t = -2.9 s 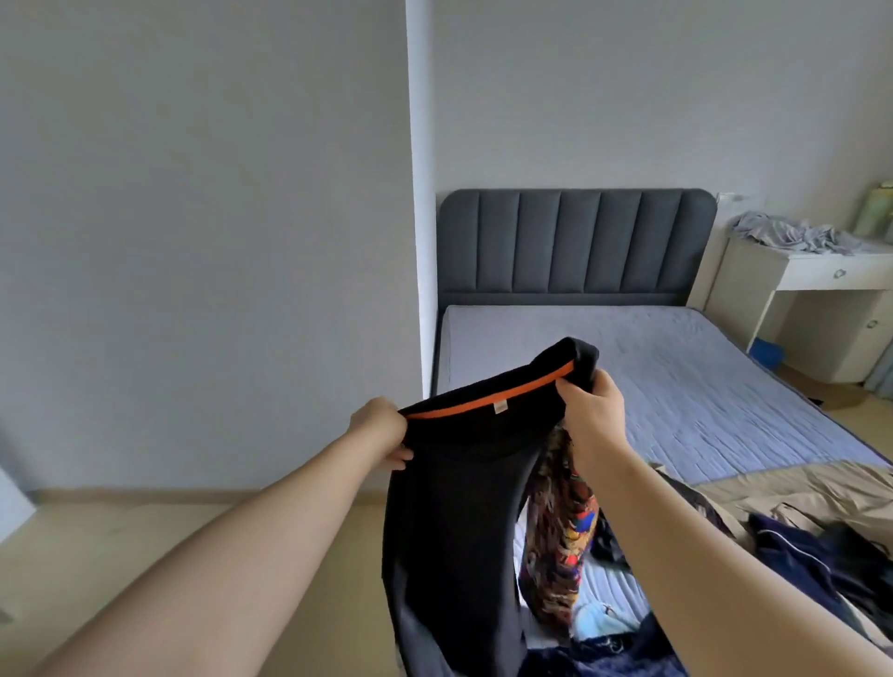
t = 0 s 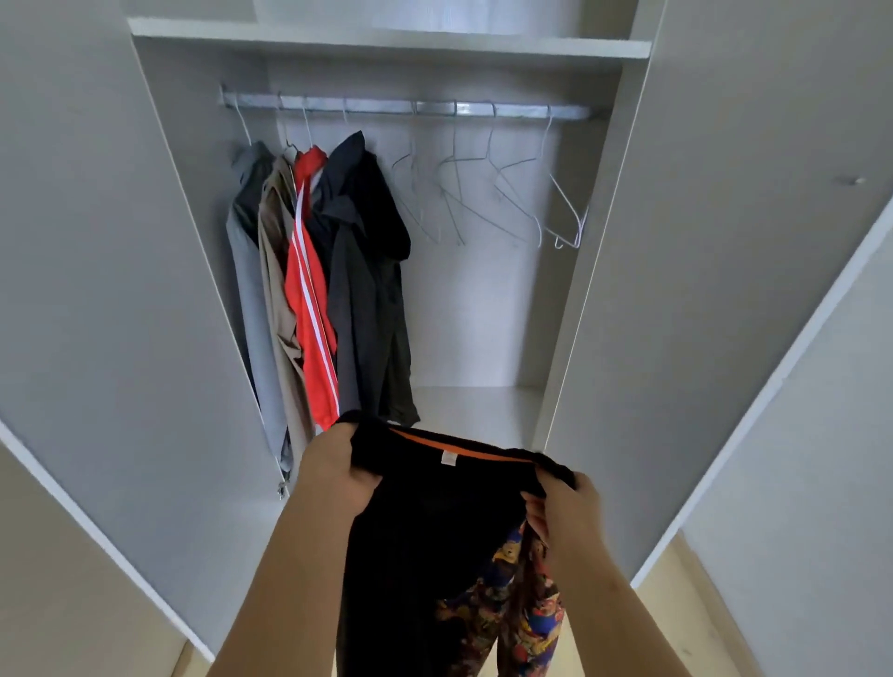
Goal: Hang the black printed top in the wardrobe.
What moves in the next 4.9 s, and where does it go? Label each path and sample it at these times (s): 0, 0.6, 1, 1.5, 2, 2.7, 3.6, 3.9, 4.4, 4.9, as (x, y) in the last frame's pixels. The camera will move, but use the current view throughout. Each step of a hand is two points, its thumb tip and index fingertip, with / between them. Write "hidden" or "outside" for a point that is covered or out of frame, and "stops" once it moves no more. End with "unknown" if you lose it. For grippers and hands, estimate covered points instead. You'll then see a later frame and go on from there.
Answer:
black top with printed sleeve: (440, 551) (436, 361) (438, 305) (390, 271) (377, 249) (389, 249) (368, 247) (369, 244) (382, 247) (369, 251)
white wire hanger: (410, 195) (410, 195) (410, 195) (410, 195) (410, 195) (410, 195) (398, 193) (395, 186) stops
grey wire hanger: hidden (422, 203) (422, 203) (422, 203) (431, 195) (430, 194) (407, 166) (407, 166) (432, 179) (429, 176)
left hand: (374, 426)/(374, 424) (377, 300)/(381, 289) (385, 252)/(387, 243) (360, 217)/(363, 209) (356, 202)/(358, 196) (368, 203)/(366, 195) (349, 199)/(349, 196) (353, 199)/(354, 194) (363, 201)/(363, 193) (349, 197)/(350, 196)
right hand: (532, 472)/(531, 475) (483, 326)/(483, 326) (477, 276)/(476, 268) (424, 188)/(429, 183) (432, 211)/(430, 203) (428, 210)/(422, 216) (385, 203)/(376, 191) (383, 194)/(381, 186) (441, 202)/(445, 195) (410, 205)/(430, 183)

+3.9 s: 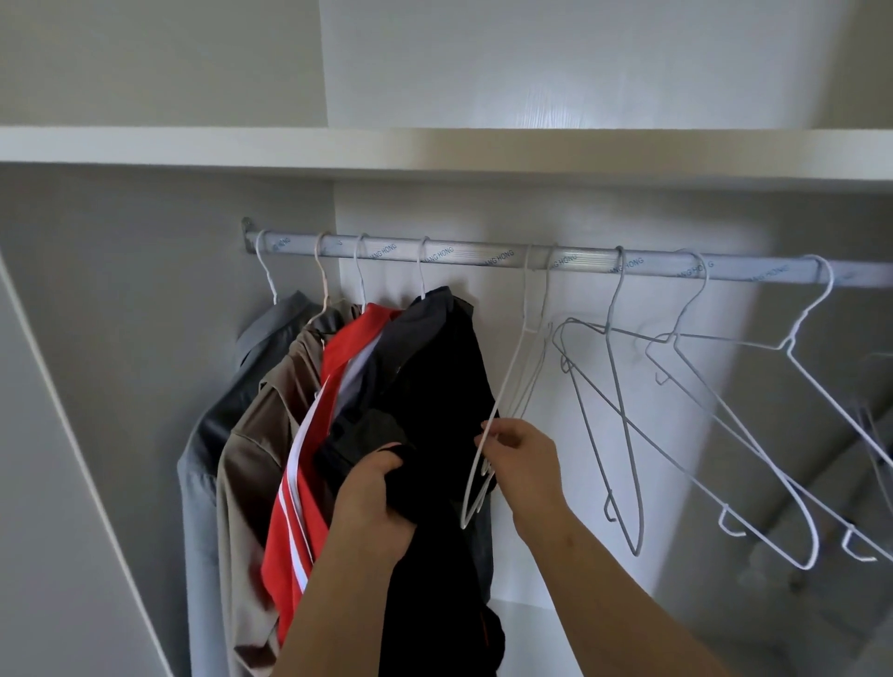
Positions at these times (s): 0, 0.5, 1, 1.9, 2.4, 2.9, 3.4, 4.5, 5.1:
black top with printed sleeve: (435, 586) (466, 604) (433, 599) (380, 585) (390, 599) outside outside outside outside
white wire hanger: (500, 405) (511, 400) (511, 400) (469, 379) (472, 373) (462, 468) outside outside outside
grey wire hanger: (530, 380) (578, 401) (568, 413) stops
left hand: (413, 452)/(416, 455) (435, 454)/(436, 457) (406, 448)/(408, 443) (366, 437)/(374, 435) (373, 442)/(384, 441) (382, 504)/(392, 490) outside (318, 606)/(323, 595) outside
right hand: (476, 431)/(475, 422) (597, 454)/(600, 430) (526, 443)/(566, 397) (468, 392)/(455, 383) (486, 373)/(463, 354) (487, 510)/(457, 497) outside outside outside

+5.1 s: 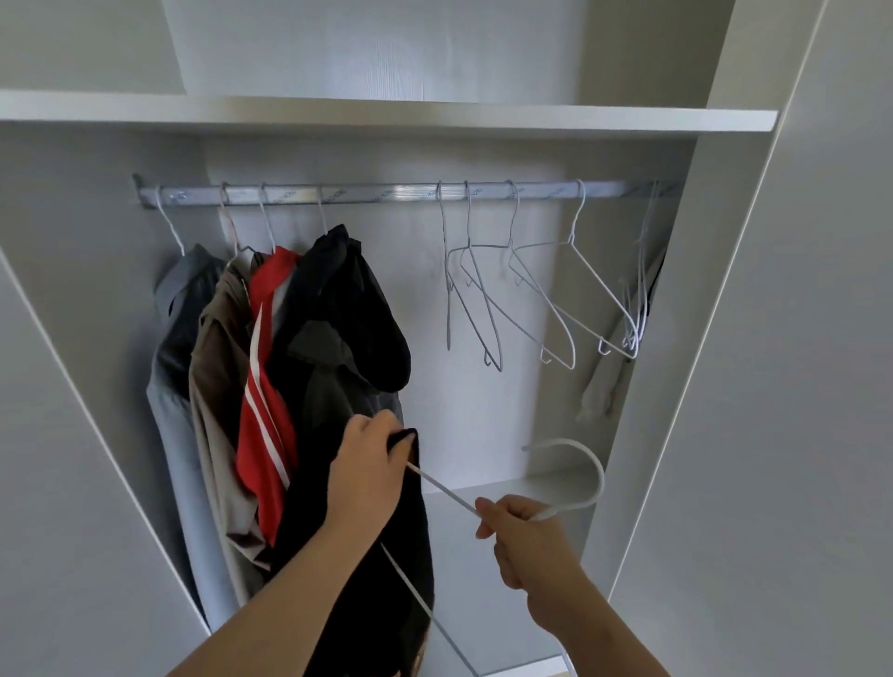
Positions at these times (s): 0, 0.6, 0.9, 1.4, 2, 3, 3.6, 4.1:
black top with printed sleeve: (377, 579) (428, 586) (432, 572) (392, 556) (340, 546) (347, 578) (429, 593) (434, 577)
white wire hanger: (453, 516) (514, 495) (529, 439) (481, 379) (378, 383) (397, 414) (455, 437) (493, 417)
left hand: (406, 426)/(399, 436) (468, 456)/(454, 443) (455, 413)/(450, 409) (415, 370)/(414, 363) (293, 381)/(312, 370) (342, 408)/(337, 407) (378, 441)/(387, 437) (386, 404)/(367, 431)
right hand: (477, 497)/(479, 536) (512, 473)/(505, 492) (529, 436)/(538, 414) (443, 533)/(455, 548) (545, 507)/(535, 485) (548, 491)/(542, 487) (517, 440)/(553, 465) (577, 454)/(601, 478)

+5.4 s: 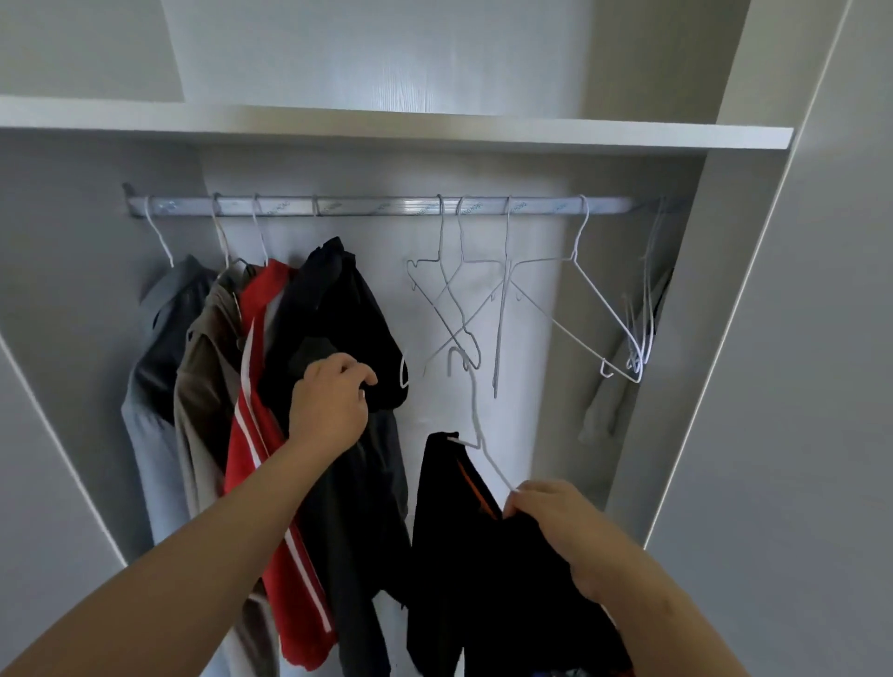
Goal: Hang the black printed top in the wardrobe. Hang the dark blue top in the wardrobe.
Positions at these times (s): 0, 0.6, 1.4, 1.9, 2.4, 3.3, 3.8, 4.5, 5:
black top with printed sleeve: (495, 586) (347, 452) (344, 348) (360, 374) (332, 425) hidden hidden hidden hidden
white wire hanger: (481, 458) (344, 349) (328, 233) (338, 262) (333, 262) hidden hidden hidden hidden
dark grey hooded jacket: (342, 419) (316, 348) (307, 335) (299, 351) (286, 334) hidden hidden hidden hidden
left hand: (357, 385)/(370, 373) (316, 339)/(329, 324) (326, 325)/(336, 298) (324, 317)/(328, 299) (390, 336)/(400, 333) unknown
right hand: (506, 512)/(508, 523) (363, 378)/(347, 387) (362, 254)/(349, 267) (363, 286)/(365, 293) (420, 359)/(412, 355) unknown

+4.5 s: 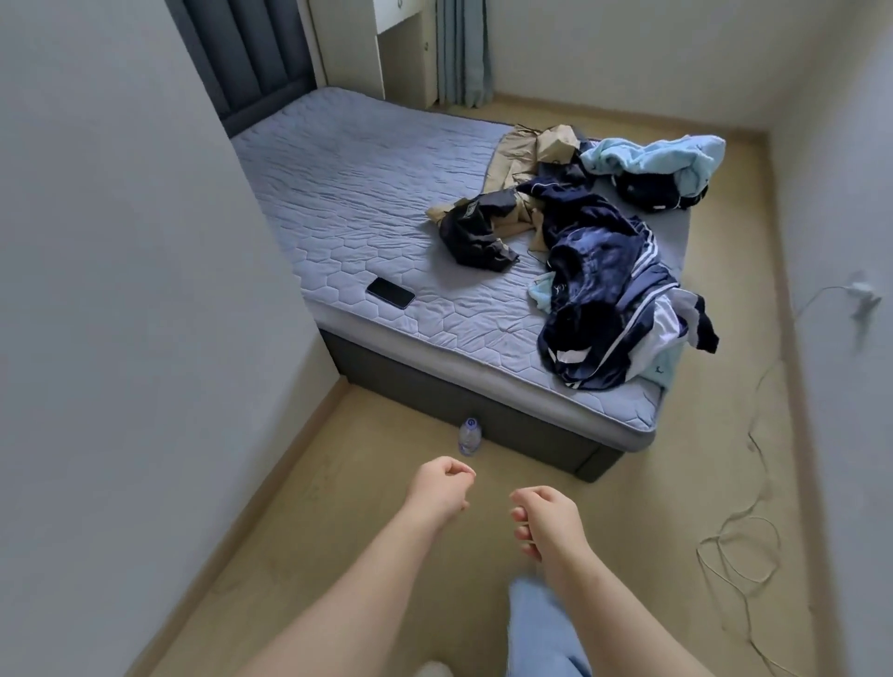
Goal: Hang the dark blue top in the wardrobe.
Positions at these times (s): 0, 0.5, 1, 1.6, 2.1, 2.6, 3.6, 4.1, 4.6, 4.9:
dark blue velvet top: (593, 258) (593, 258) (593, 258) (593, 258) (593, 258) (610, 230) (617, 198) (632, 210) (621, 227) (620, 270)
left hand: (464, 476)/(476, 476) (584, 331)/(594, 332) (588, 277)/(598, 276) (615, 286)/(625, 280) (597, 300)/(569, 294) (596, 284)/(597, 277) (580, 201)/(581, 183) (635, 151)/(634, 147) (606, 164)/(612, 156) (577, 225)/(576, 224)
right hand: (516, 501)/(510, 503) (640, 357)/(643, 355) (647, 292)/(645, 292) (677, 265)/(679, 268) (673, 292)/(670, 295) (660, 274)/(660, 274) (617, 179)/(613, 174) (694, 115)/(683, 126) (632, 150)/(639, 146) (661, 204)/(645, 201)

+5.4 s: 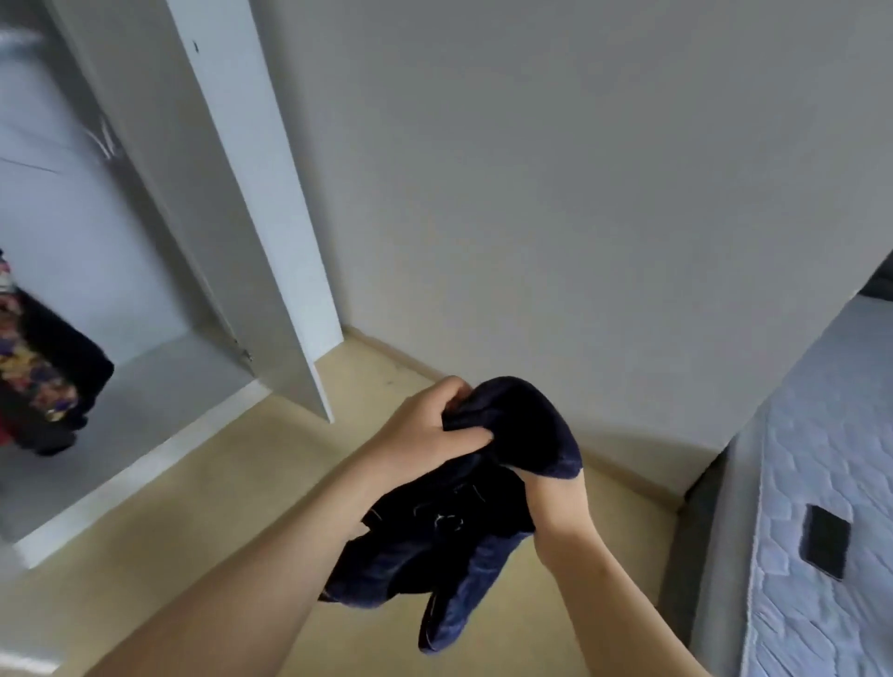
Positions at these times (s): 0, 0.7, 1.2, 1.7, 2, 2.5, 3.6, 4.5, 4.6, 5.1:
dark blue velvet top: (453, 516) (353, 346) (329, 263) (133, 240) outside outside outside outside outside outside
left hand: (487, 434)/(484, 416) (356, 337)/(342, 321) (284, 306)/(280, 305) (33, 335)/(45, 328) outside outside outside outside outside outside
right hand: (494, 451)/(497, 437) (359, 350)/(355, 304) (342, 268)/(336, 253) (219, 245)/(209, 232) (139, 248)/(129, 231) (59, 271)/(44, 262) outside outside outside outside

